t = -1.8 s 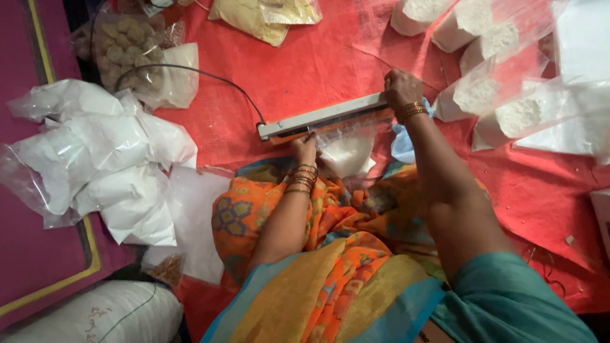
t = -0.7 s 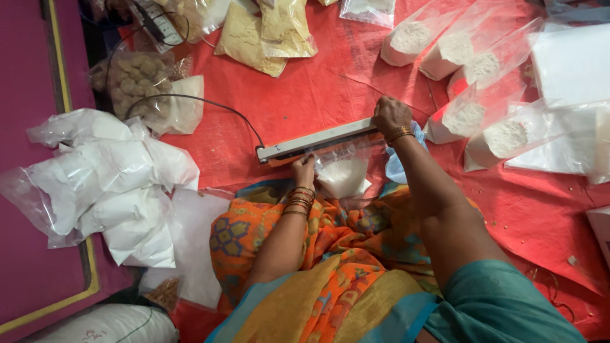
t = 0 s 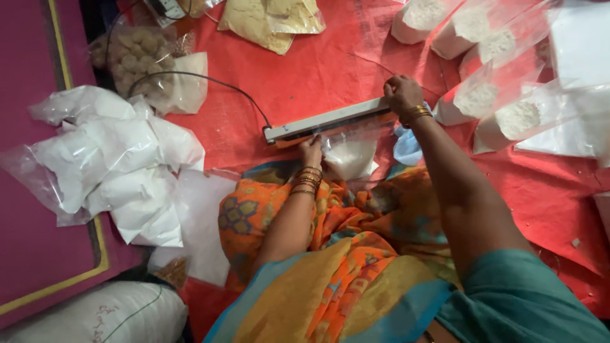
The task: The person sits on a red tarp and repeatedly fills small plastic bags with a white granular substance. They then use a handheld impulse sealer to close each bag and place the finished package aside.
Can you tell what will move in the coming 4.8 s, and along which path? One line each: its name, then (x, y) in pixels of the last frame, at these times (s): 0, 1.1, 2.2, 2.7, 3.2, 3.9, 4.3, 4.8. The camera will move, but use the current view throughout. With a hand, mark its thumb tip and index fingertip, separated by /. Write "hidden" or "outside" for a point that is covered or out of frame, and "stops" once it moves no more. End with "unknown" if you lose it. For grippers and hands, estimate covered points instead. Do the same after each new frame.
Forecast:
small clear bag of white powder: (470, 100) (470, 100) (470, 100) (470, 100) (465, 99) (462, 107) (358, 150) (355, 146)
left hand: (320, 131)/(323, 132) (321, 142)/(324, 137) (316, 145)/(319, 143) (336, 159)/(339, 158) (343, 170)/(343, 170) (345, 172)/(344, 168) (349, 170)/(344, 157) (333, 166)/(326, 154)
right hand: (386, 82)/(389, 83) (369, 128)/(368, 120) unknown

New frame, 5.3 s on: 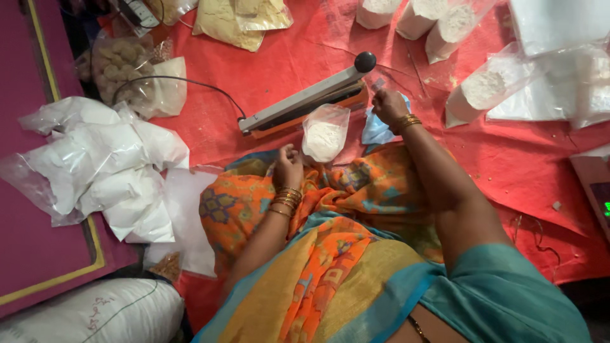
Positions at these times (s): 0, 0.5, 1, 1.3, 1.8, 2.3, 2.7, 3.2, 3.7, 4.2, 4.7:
light blue cloth: (379, 126) (393, 112) (340, 160) (317, 192) (346, 174) (350, 149) (350, 135) (356, 155) (350, 141) (347, 146) (352, 135)
small clear bag of white powder: (324, 136) (324, 136) (320, 149) (308, 153) (308, 153) (305, 142) (308, 151) (309, 162) (308, 162) (298, 156) (301, 158)
left hand: (296, 154)/(291, 144) (306, 156)/(306, 145) (340, 148)/(326, 121) (315, 130)/(313, 144) (345, 161)/(346, 151) (309, 146)/(308, 138) (310, 150)/(304, 148) (307, 151)/(302, 147) (300, 151)/(296, 148) (302, 154)/(301, 155) (294, 149)/(292, 151)
right hand: (377, 103)/(377, 105) (366, 131)/(368, 117) (353, 142)/(353, 130) (338, 165)/(336, 154) (353, 140)/(347, 128) (314, 157)/(318, 146) (342, 151)/(340, 150) (316, 171)/(318, 149) (343, 155)/(340, 157) (315, 172)/(316, 154) (336, 158)/(333, 160)

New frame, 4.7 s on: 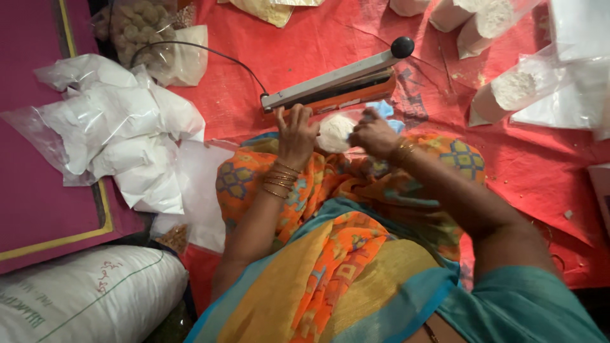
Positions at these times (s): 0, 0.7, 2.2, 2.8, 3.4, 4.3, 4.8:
light blue cloth: (383, 115) (382, 143) (386, 134) (393, 103) (439, 91) (378, 126) (378, 126)
small clear bag of white powder: (336, 131) (351, 125) (346, 118) (350, 132) (349, 126) (344, 125) (342, 118)
left hand: (314, 128)/(311, 129) (347, 107)/(346, 107) (328, 139)/(328, 139) (321, 124)/(320, 123) (324, 121)/(320, 110) (319, 117)/(320, 113) (314, 115)/(315, 115)
right hand: (354, 142)/(350, 144) (339, 158)/(337, 150) (341, 142)/(342, 143) (382, 130)/(377, 131) (408, 121)/(407, 98) (371, 116)/(372, 119) (374, 102)/(375, 103)

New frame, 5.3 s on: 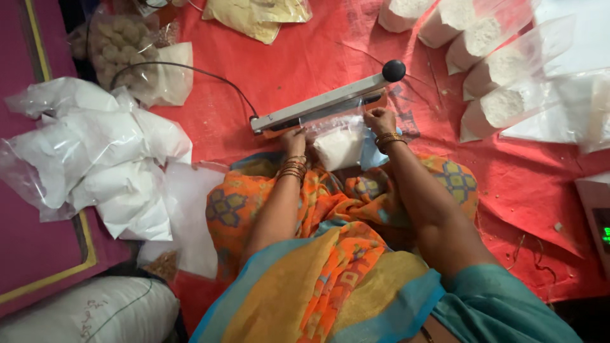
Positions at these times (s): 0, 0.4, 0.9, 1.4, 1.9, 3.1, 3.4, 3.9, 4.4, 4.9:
left hand: (307, 126)/(310, 128) (306, 126)/(309, 128) (307, 123)/(311, 127) (306, 122)/(309, 125) (306, 121)/(309, 125) (306, 121)/(308, 122) (305, 121)/(308, 123) (305, 120)/(306, 122) (304, 123)/(306, 122) (319, 145)/(320, 143)
right hand: (366, 112)/(366, 114) (417, 61)/(413, 58) (382, 64)/(384, 59) (382, 66)/(383, 63) (381, 65)/(382, 64) (349, 102)/(342, 98) (355, 109)/(342, 103) (376, 74)/(376, 74) (379, 82)/(388, 66) (394, 135)/(397, 133)

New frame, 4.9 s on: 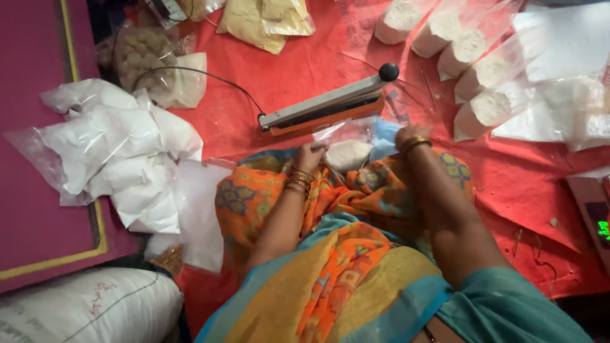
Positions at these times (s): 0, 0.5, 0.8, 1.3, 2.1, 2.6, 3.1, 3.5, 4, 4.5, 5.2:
light blue cloth: (385, 136) (385, 136) (385, 136) (385, 136) (385, 136) (385, 136) (385, 136) (385, 136) (385, 136) (385, 136) (375, 122)
small clear bag of white powder: (347, 151) (353, 151) (358, 159) (342, 167) hidden hidden hidden hidden hidden hidden hidden
small clear bag of white powder: (483, 111) (483, 111) (483, 111) (483, 111) (483, 111) (507, 102) (504, 113) (489, 105) (359, 112) (340, 128) (340, 128)
left hand: (326, 147)/(328, 145) (337, 145)/(338, 145) (346, 143)/(347, 139) (297, 122)/(301, 114) (290, 137)/(294, 137) (288, 142)/(291, 141) (284, 144)/(286, 145) (287, 144)/(290, 144) (291, 141)/(294, 141) (292, 143)/(293, 145) (302, 144)/(306, 144)
right hand: (401, 138)/(404, 135) (393, 127)/(389, 120) (374, 134)/(365, 129) (365, 112)/(342, 113) (378, 95)/(370, 95) (486, 108)/(501, 93) (523, 104)/(527, 106) (499, 87)/(503, 90) (397, 96)/(390, 97) (392, 115)/(389, 102) (377, 119)/(374, 119)

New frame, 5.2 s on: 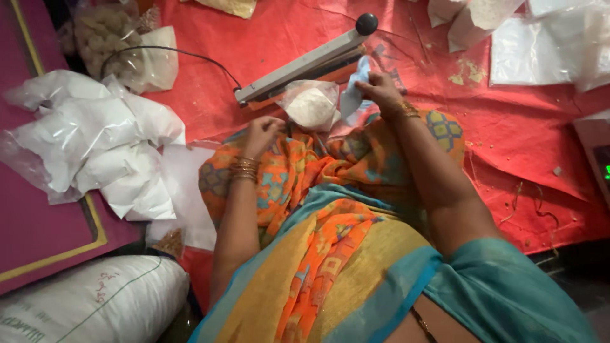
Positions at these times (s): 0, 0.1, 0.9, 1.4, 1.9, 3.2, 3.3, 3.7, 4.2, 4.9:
light blue cloth: (356, 90) (352, 87) (311, 118) (351, 99) (336, 132) hidden hidden hidden (374, 97) hidden
small clear bag of white powder: (311, 107) (311, 107) (311, 107) (311, 107) (311, 107) (330, 103) (330, 104) (312, 104) (308, 105) (304, 104)
left hand: (278, 123)/(283, 122) (295, 123)/(299, 117) (265, 89)/(272, 98) (337, 136)/(338, 127) (340, 161)/(344, 151) (276, 100)/(276, 94) (276, 99)/(276, 96) (280, 101)/(276, 101) (276, 100)/(277, 97) (300, 128)/(301, 130)
right hand: (358, 86)/(356, 86) (363, 82)/(358, 82) (353, 134)/(347, 131) (357, 88)/(354, 79) (342, 110)/(327, 120) (287, 109)/(293, 107) (288, 112)/(294, 109) (297, 118)/(304, 116) (334, 111)/(334, 113) (318, 126)/(319, 129)

